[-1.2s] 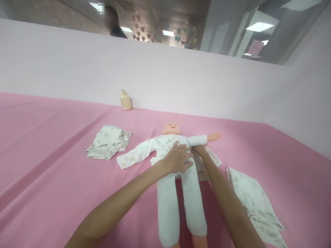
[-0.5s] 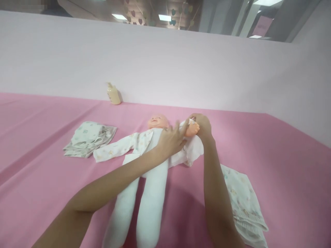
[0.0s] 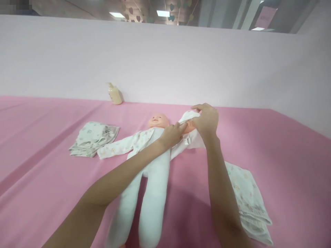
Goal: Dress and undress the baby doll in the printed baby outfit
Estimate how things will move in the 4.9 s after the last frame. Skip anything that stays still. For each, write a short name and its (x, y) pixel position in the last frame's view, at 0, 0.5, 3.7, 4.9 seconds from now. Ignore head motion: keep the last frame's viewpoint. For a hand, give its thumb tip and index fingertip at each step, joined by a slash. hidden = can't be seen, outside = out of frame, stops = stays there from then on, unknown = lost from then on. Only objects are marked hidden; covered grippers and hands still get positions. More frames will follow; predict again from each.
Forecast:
baby doll with white cloth body: (156, 156) (159, 154) (151, 171) (152, 164)
white printed long-sleeved baby shirt: (147, 140) (148, 137) (153, 161) (177, 165)
left hand: (178, 134)/(183, 127) (180, 134)/(180, 133) (133, 165)/(135, 165) (136, 173)/(138, 160)
right hand: (199, 119)/(191, 110) (180, 131)/(174, 125) unknown

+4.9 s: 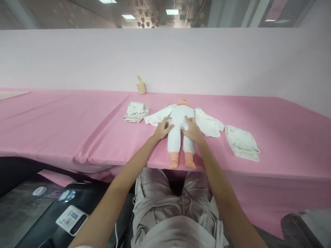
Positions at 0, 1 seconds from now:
left hand: (173, 125)/(172, 119) (169, 127)/(169, 129)
right hand: (183, 128)/(185, 116) (184, 119)/(184, 113)

